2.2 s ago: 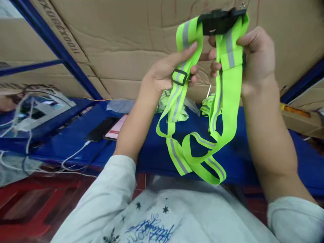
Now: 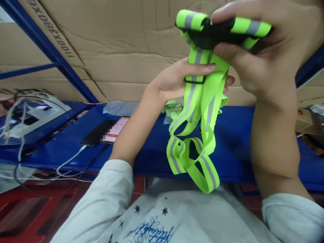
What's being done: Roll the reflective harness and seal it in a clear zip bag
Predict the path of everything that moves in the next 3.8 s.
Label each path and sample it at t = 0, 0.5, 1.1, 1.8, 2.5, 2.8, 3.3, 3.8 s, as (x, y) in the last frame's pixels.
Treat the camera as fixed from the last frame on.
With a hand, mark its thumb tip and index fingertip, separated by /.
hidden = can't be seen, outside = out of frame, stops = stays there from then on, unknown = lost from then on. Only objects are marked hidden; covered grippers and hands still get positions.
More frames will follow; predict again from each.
neon green reflective harness: (205, 84) (199, 91) (204, 106) (196, 133) (196, 133) (198, 134) (197, 132) (200, 122)
left hand: (215, 61)/(233, 68) (212, 60)/(222, 63) (214, 97)/(222, 101) (200, 126)/(201, 121) (201, 135)/(206, 130) (201, 136)/(206, 130) unknown
right hand: (228, 40)/(211, 16) (219, 55)/(219, 24) (209, 91)/(212, 76) (201, 124)/(199, 110) (199, 124)/(198, 112) (195, 126)/(201, 115) (204, 128)/(196, 121) (199, 126)/(202, 110)

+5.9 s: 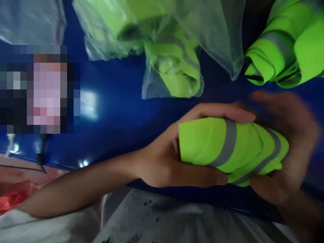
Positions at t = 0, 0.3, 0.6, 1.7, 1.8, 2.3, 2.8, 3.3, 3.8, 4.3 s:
neon green reflective harness: (233, 148) (228, 150) (226, 155) (249, 122) (246, 125) (257, 116) (286, 126) (247, 146) (229, 163) (232, 154)
clear zip bag: (218, 34) (218, 34) (218, 34) (218, 34) (218, 34) (233, 32) (170, 127) (161, 127) (154, 127) (152, 125)
left hand: (238, 153)/(249, 111) (232, 189)/(237, 119) (233, 195)/(230, 125) (230, 160)/(221, 107) (224, 145)/(216, 111) unknown
right hand: (262, 197)/(265, 92) (214, 171)/(226, 116) (210, 167)/(220, 131) (244, 123)/(259, 102) (240, 124)/(256, 102) (261, 114)/(267, 90) (314, 129)/(314, 88) (253, 149)/(252, 114) (220, 167)/(226, 134) (239, 153)/(234, 122)

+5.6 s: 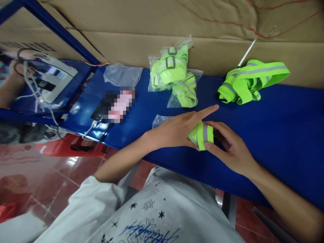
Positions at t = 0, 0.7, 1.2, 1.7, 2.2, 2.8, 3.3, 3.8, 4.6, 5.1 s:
neon green reflective harness: (201, 135) (178, 130) (205, 143) (190, 140) (183, 144) (186, 137) (187, 132) (189, 138) (190, 146) (191, 150)
clear zip bag: (177, 128) (185, 131) (200, 139) (192, 137) (188, 139) (189, 135) (191, 128) (192, 135) (193, 143) (193, 147)
left hand: (203, 147)/(217, 107) (213, 132)/(244, 120) (213, 151)/(230, 114) (208, 128)/(214, 127) (205, 135)/(208, 127) (194, 112)/(198, 113) (189, 99)/(197, 107) (194, 104)/(202, 111) (199, 114)/(209, 118) (203, 120)/(212, 125)
right hand: (203, 145)/(203, 124) (206, 141)/(208, 142) (210, 181)/(193, 135) (212, 140)/(209, 119) (198, 145)/(197, 140) (212, 129)/(215, 130) (219, 119)/(218, 121) (216, 121)/(220, 127) (212, 129)/(215, 133) (208, 130)/(212, 134)

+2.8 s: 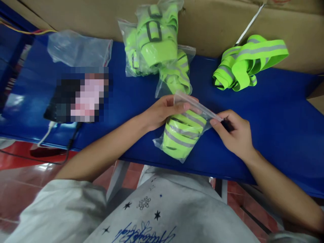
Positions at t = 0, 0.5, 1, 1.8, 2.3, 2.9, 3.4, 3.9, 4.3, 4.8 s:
neon green reflective harness: (183, 134) (183, 130) (185, 135) (188, 143) (189, 148) (188, 149) (189, 151) (190, 155) (193, 152) (198, 141)
clear zip bag: (184, 130) (185, 124) (187, 130) (189, 138) (190, 143) (190, 145) (190, 148) (191, 150) (194, 147) (201, 134)
left hand: (192, 105)/(196, 104) (185, 88)/(194, 98) (191, 93)/(200, 101) (200, 107)/(207, 110) (204, 114)/(211, 118) (203, 115)/(201, 120) (206, 124)/(200, 125) (205, 121)/(203, 129) (203, 116)/(207, 119) (205, 136)/(210, 125)
right hand: (210, 121)/(213, 122) (219, 111)/(217, 113) (216, 114)/(218, 119) (210, 122)/(213, 126) (207, 124)/(211, 127) (203, 124)/(208, 127) (204, 126)/(206, 130) (207, 127)/(210, 136) (215, 124)/(220, 139) (232, 116)/(229, 132)

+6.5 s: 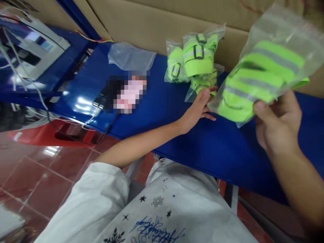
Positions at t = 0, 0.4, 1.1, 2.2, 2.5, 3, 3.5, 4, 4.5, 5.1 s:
neon green reflective harness: (259, 81) (216, 47) (241, 85) stops
clear zip bag: (264, 71) (218, 41) (244, 85) stops
neon green reflective harness: (301, 84) (301, 84) (277, 81) (240, 118) (240, 107) (239, 127) (245, 127) (244, 126) (249, 129) (250, 132)
left hand: (212, 87)/(218, 90) (208, 89)/(214, 108) (215, 92)/(215, 113) (224, 126)/(225, 107) (203, 74)/(210, 95) (222, 99)/(210, 124) (231, 133)/(227, 117) (216, 124)/(224, 115) (224, 122)/(222, 121) (222, 130)/(237, 125)
right hand: (251, 106)/(265, 84) (227, 43)/(223, 50) (252, 88)/(276, 62) (223, 138)/(246, 103) (224, 143)/(239, 107) (233, 138)/(238, 121) (267, 117)/(241, 108) (246, 118)/(246, 111) unknown

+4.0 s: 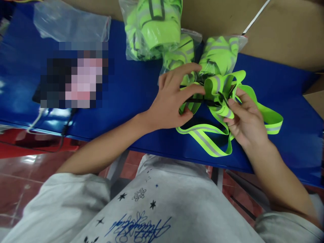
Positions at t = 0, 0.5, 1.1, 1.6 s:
neon green reflective harness: (220, 108) (225, 112) (227, 115) (224, 115)
left hand: (194, 109)/(202, 98) (202, 105)/(201, 105) (199, 116)/(215, 108) (202, 119)/(207, 109)

